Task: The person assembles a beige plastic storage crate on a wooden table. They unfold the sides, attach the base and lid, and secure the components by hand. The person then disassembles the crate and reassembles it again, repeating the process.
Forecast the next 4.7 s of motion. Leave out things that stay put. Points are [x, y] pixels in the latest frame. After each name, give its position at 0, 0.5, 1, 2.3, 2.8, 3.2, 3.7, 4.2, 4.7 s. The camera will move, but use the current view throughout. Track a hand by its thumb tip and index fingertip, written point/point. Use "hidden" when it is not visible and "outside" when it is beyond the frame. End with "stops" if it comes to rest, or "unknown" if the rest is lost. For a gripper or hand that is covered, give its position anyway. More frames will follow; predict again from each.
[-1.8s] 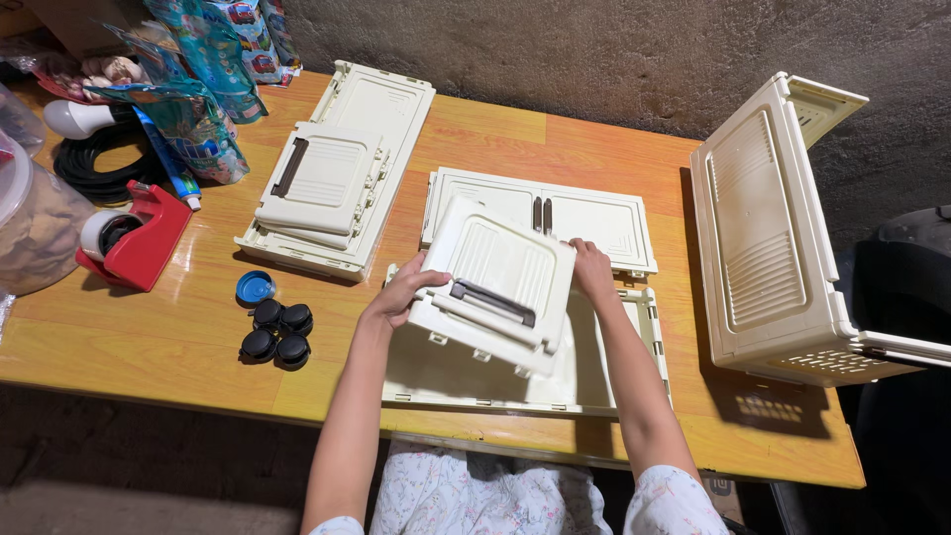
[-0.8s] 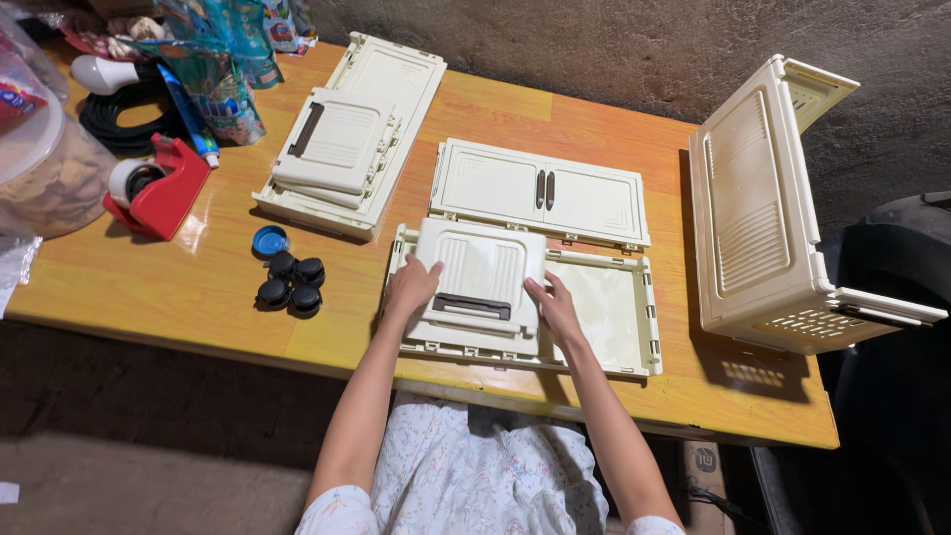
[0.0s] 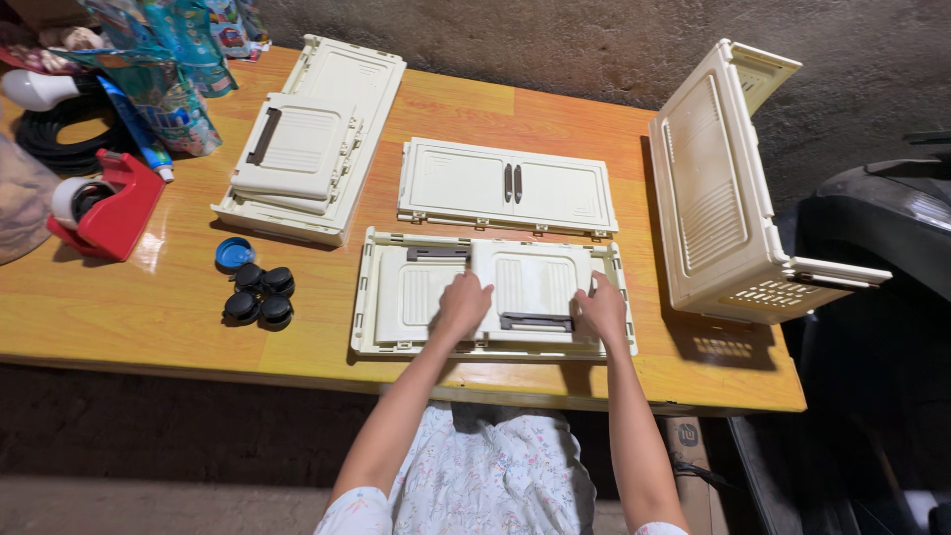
beige side panel with brown handle: [535, 291] [561, 300] [566, 295] [554, 296] [554, 296] [554, 296] hidden hidden hidden
beige crate base tray: [493, 296] [493, 296] [493, 296] [493, 296] [493, 296] [493, 296] [493, 296] [493, 296] [496, 362]
beige double-door panel: [510, 186] [510, 186] [510, 186] [517, 179] [517, 170] [519, 181] [510, 263] [503, 286] [499, 285]
left hand: [492, 287]/[469, 282] [515, 301]/[497, 289] [526, 302]/[505, 286] [475, 226]/[470, 199] [479, 205]/[474, 185] [470, 204]/[479, 184] [460, 294]/[469, 278] [483, 353]/[466, 297] [523, 368]/[533, 315]
right hand: [577, 288]/[595, 267] [605, 298]/[615, 294] [566, 290]/[575, 276] [539, 222]/[537, 213] [535, 219]/[541, 194] [546, 203]/[542, 197] [536, 285]/[533, 280] [514, 345]/[529, 311] [630, 271]/[650, 266]

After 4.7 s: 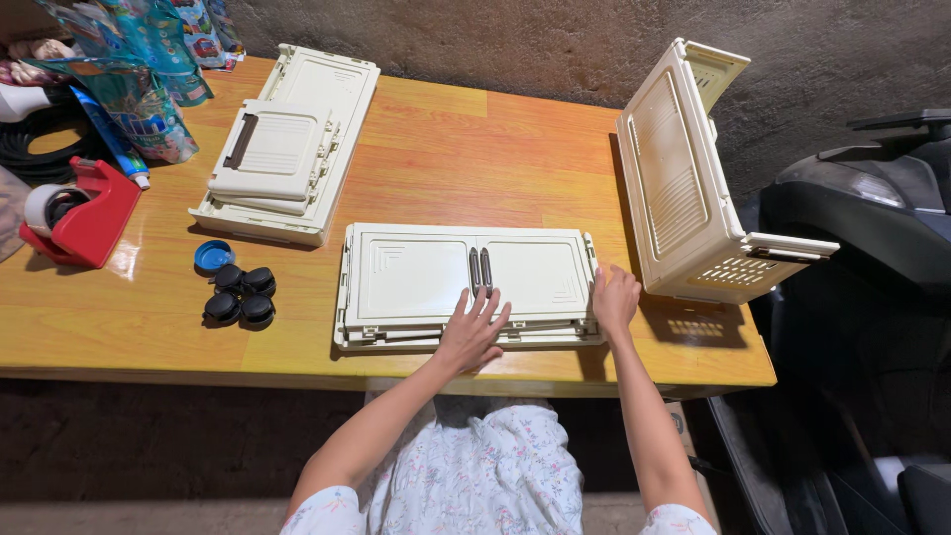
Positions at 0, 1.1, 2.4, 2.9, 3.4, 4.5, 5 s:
beige crate base tray: [468, 336] [451, 264] [436, 251] [447, 224] [495, 181] [492, 138] [485, 132]
beige double-door panel: [473, 276] [467, 206] [431, 148] [474, 134] [484, 121] [487, 81] [482, 79]
left hand: [500, 356]/[507, 304] [462, 274]/[421, 267] [376, 205]/[371, 224] [395, 185]/[366, 198] [440, 190]/[399, 180] [426, 140]/[391, 134] [435, 136]/[397, 128]
right hand: [594, 256]/[613, 250] [555, 250]/[582, 244] [477, 214]/[477, 220] [489, 208]/[502, 225] [470, 186]/[465, 202] [502, 126]/[494, 132] [493, 129]/[487, 142]

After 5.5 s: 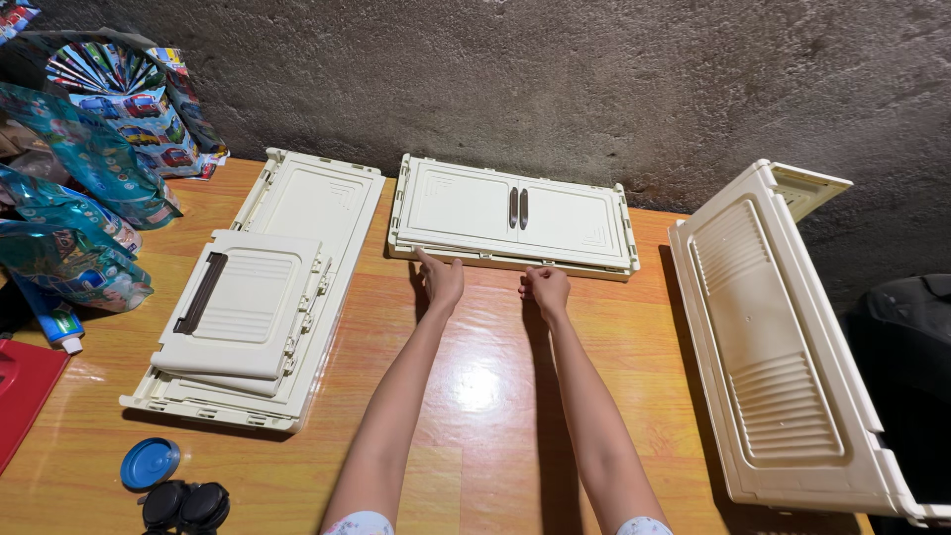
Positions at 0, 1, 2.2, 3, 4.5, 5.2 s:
beige crate base tray: [511, 260] [523, 302] stops
beige folding crate with vented sides: [776, 345] [776, 345] [775, 370] [731, 367] [562, 367] [557, 358]
left hand: [457, 263]/[413, 251] [613, 382]/[597, 370] [742, 503]/[746, 423] [667, 404]/[647, 379] [458, 374]/[458, 367] [581, 476]/[565, 441]
right hand: [527, 263]/[526, 273] [642, 396]/[653, 399] [731, 440]/[741, 444] [794, 475]/[788, 460] [560, 508]/[595, 494] [592, 506]/[589, 508]

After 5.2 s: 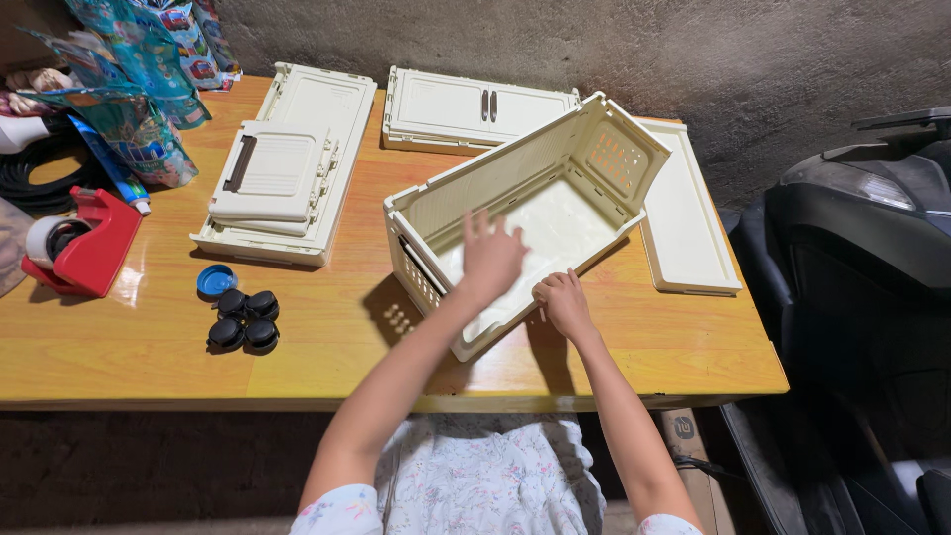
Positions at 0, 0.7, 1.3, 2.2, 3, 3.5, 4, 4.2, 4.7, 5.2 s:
beige folding crate with vented sides: [520, 226] [513, 237] [501, 241] [491, 275] [488, 284] [478, 296] stops
left hand: [526, 249]/[516, 233] [478, 308]/[482, 310] [470, 309]/[473, 306] [548, 360]/[545, 351] [630, 220]/[648, 199] [625, 222]/[633, 207] [634, 217]/[635, 206] [636, 220]/[639, 206] [631, 214]/[635, 212] [616, 216]/[619, 218]
right hand: [540, 295]/[539, 297] [543, 315]/[541, 298] [571, 324]/[571, 311] [578, 351]/[579, 326] [658, 225]/[660, 195] [653, 225]/[654, 199] [652, 204]/[650, 201] [652, 199]/[650, 197] [657, 198]/[656, 197] [653, 221]/[654, 194]

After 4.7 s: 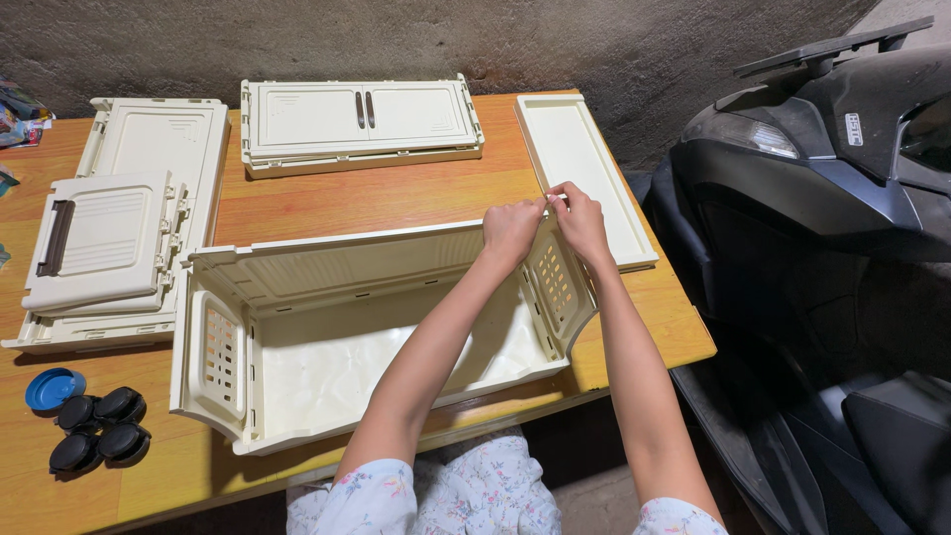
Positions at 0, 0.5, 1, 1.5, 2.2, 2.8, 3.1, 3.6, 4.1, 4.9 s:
beige folding crate with vented sides: [386, 327] [384, 324] [391, 327] [389, 322] [403, 316] [413, 314] [407, 309] [403, 312] [407, 313] [408, 320]
left hand: [531, 214]/[534, 211] [518, 217]/[521, 218] [518, 231]/[525, 229] [464, 226]/[473, 224] [294, 236]/[300, 223] [221, 253]/[217, 225] [219, 229]/[221, 241] stops
right hand: [551, 195]/[552, 193] [551, 220]/[548, 192] [560, 217]/[558, 190] [541, 226]/[535, 180] [354, 251]/[335, 213] [248, 258]/[230, 227] [225, 257]/[233, 234] [218, 257]/[228, 240] [225, 265]/[223, 239] [253, 282]/[244, 263]

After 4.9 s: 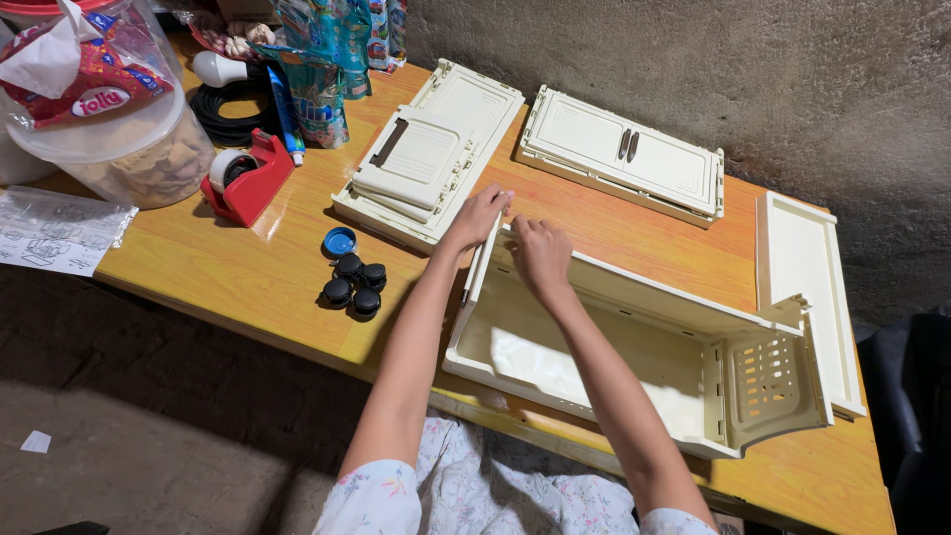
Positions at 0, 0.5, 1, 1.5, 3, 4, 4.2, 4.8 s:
beige folding crate with vented sides: [618, 339] [617, 356] [604, 355] [599, 350] [644, 346] [624, 326] [615, 327] [601, 344]
left hand: [509, 194]/[502, 208] [528, 200]/[520, 197] [531, 214]/[518, 184] [513, 222]/[507, 200] [542, 232]/[504, 192] [532, 270]/[488, 251] [545, 255]/[512, 219] [547, 281]/[531, 240]
right hand: [512, 244]/[517, 227] [539, 331]/[544, 311] [522, 377]/[524, 337] [481, 325]/[498, 282] [522, 311]/[527, 298] [608, 280]/[639, 267] [617, 285]/[647, 283] [697, 298]/[703, 303]

